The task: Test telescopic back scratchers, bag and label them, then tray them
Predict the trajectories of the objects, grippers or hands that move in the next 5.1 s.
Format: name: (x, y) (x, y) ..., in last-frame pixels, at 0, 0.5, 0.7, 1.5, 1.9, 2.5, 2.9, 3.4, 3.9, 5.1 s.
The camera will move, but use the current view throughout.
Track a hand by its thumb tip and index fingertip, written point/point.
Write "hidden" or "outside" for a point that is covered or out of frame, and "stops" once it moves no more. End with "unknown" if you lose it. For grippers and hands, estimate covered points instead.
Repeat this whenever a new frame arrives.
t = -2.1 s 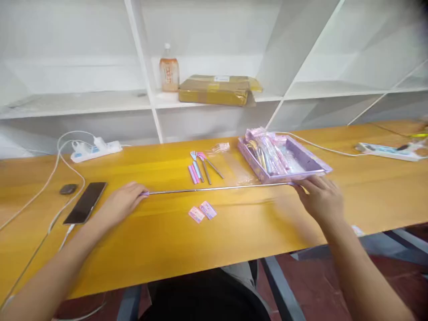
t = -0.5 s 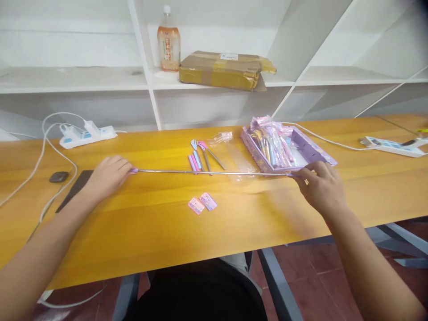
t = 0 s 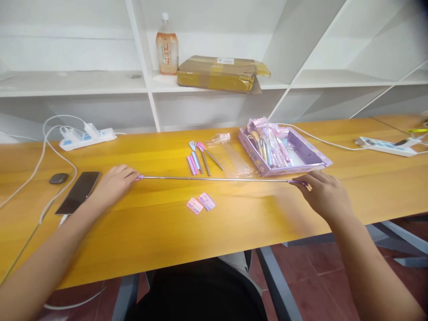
purple telescopic back scratcher: (215, 179) (208, 171) (199, 169) (199, 171) (195, 165) (187, 152) (199, 162) (235, 151) (200, 171) (183, 171)
clear plastic bag: (237, 154) (237, 154) (237, 154) (237, 154) (233, 155) (223, 138) (182, 163) (164, 158) (156, 159) (164, 162)
left hand: (138, 180)/(142, 179) (157, 179)/(161, 180) (177, 178)/(179, 180) (183, 177)/(185, 177) (179, 175)/(181, 175) (178, 173)/(184, 173) (196, 188)/(196, 192) (176, 171)/(177, 173) (164, 162)/(163, 167) (167, 162)/(167, 166)
right hand: (293, 181)/(296, 184) (257, 165)/(257, 169) (223, 162)/(223, 168) (218, 164)/(218, 157) (236, 160)/(243, 156) (233, 150)/(235, 153) (202, 174)/(196, 179) (224, 160)/(222, 164) (211, 177)/(209, 179) (207, 183)/(204, 178)

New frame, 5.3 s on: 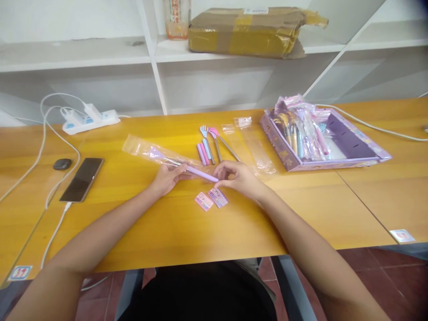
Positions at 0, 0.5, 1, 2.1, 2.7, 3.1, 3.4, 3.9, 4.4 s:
purple telescopic back scratcher: (183, 166) (178, 165) (181, 166) (186, 198) (198, 236) (201, 251) (201, 253) (203, 256) (204, 252)
clear plastic bag: (169, 159) (176, 164) (182, 166) (185, 194) (200, 232) (203, 248) stops
purple label card: (218, 197) (218, 197) (218, 197) (218, 197) (217, 193) (224, 184) (222, 179) (212, 185) (210, 185)
left hand: (187, 166)/(189, 167) (189, 166)/(191, 168) (193, 172)/(195, 172) (173, 155)/(174, 158) (194, 171)/(191, 181) (206, 195)/(201, 189) (203, 189)/(202, 188) (203, 190)/(203, 190) (206, 194)/(208, 188)
right hand: (212, 187)/(215, 177) (219, 171)/(211, 165) (211, 184)/(208, 186) (208, 238)/(209, 231) (219, 205)/(217, 188) (221, 190)/(219, 182) (218, 179)/(221, 180) (207, 188)/(206, 188) (212, 182)/(207, 181)

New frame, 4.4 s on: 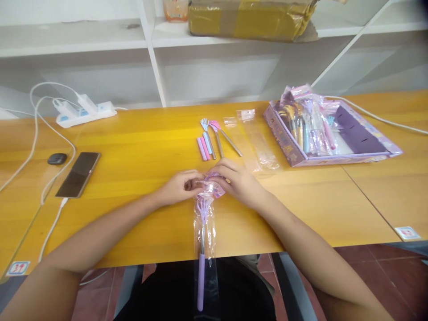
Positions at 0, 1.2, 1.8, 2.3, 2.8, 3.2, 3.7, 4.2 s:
purple telescopic back scratcher: (203, 250) (202, 255) (202, 258) (204, 257) (204, 259) stops
purple label card: (210, 181) (208, 184) (209, 188) (209, 189) (207, 192) stops
left hand: (205, 190)/(208, 184) (203, 180)/(195, 193) (203, 184)/(199, 190) (204, 181)/(201, 190) (203, 183)/(202, 188) (203, 186)/(204, 188) (206, 206)/(207, 190) (206, 201)/(207, 191)
right hand: (212, 178)/(206, 177) (209, 187)/(211, 165) (211, 185)/(208, 172) (210, 184)/(207, 172) (209, 184)/(205, 178) (208, 189)/(204, 180) (208, 186)/(206, 181) (207, 202)/(204, 189)

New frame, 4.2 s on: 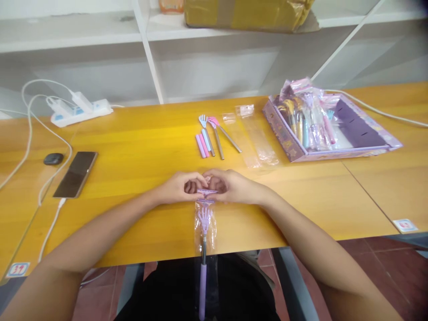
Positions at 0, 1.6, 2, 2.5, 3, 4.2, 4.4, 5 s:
purple telescopic back scratcher: (204, 258) (312, 112) (307, 117) (327, 116) (325, 116) (330, 125) stops
clear plastic bag: (206, 251) (309, 106) (305, 113) (325, 112) (324, 112) (330, 123) stops
purple label card: (207, 192) (291, 74) hidden hidden hidden hidden hidden hidden
left hand: (205, 199)/(206, 188) (181, 157)/(187, 161) (183, 158)/(189, 162) (188, 162)/(191, 165) (189, 164)/(193, 168) (195, 171)/(197, 175) (179, 171)/(180, 170) (94, 169)/(76, 160)
right hand: (207, 200)/(203, 186) (313, 119)/(319, 107) (297, 126)/(305, 119) (326, 120)/(329, 120) (328, 114)/(324, 119) (331, 131)/(339, 128) (270, 135)/(262, 139) (233, 163)/(234, 174)

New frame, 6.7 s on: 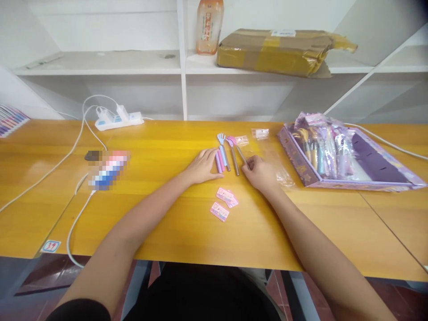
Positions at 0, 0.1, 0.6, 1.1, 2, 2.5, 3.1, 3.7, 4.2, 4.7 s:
pink-claw metal back scratcher: (240, 152) (240, 153) (240, 152) (240, 150) (266, 138) (263, 166) (256, 173) (262, 168) stops
pink handle grip: (221, 160) (221, 160) (221, 160) (222, 159) (215, 152) (219, 180) (217, 180) stops
left hand: (223, 176)/(221, 149) (224, 176)/(221, 150) (224, 176)/(220, 149) (226, 176)/(223, 145) (219, 159)/(213, 143) (214, 181)/(217, 181) (216, 184)/(221, 176) (214, 184)/(220, 177) (214, 182)/(219, 180) (214, 181)/(219, 182)
right hand: (245, 165)/(247, 165) (245, 165)/(247, 165) (245, 164)/(246, 165) (244, 163)/(245, 163) (260, 153)/(257, 155) (246, 165)/(238, 175) (237, 173)/(233, 177) (249, 165)/(242, 172) (245, 168)/(238, 174) (245, 170)/(239, 174)

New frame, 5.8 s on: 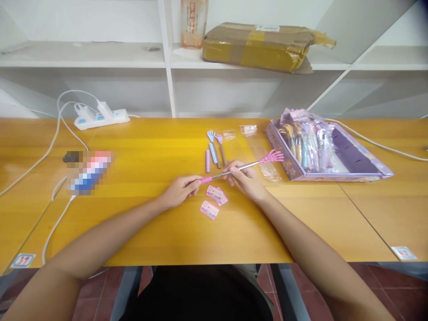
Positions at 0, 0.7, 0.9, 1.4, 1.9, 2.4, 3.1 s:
pink-claw metal back scratcher: (247, 166) (248, 170) (246, 169) (240, 170) (233, 175) (228, 180) (227, 180)
pink handle grip: (203, 181) (204, 182) (204, 182) (197, 182) (194, 184) stops
left hand: (201, 181)/(207, 181) (202, 183)/(208, 181) (202, 183)/(208, 182) (202, 182)/(204, 184) (201, 185)/(201, 187) stops
right hand: (230, 168)/(225, 173) (265, 148)/(242, 158) (269, 145)/(248, 156) (262, 149)/(239, 164) (252, 156)/(228, 171) (238, 164)/(215, 180) (235, 165)/(213, 182)

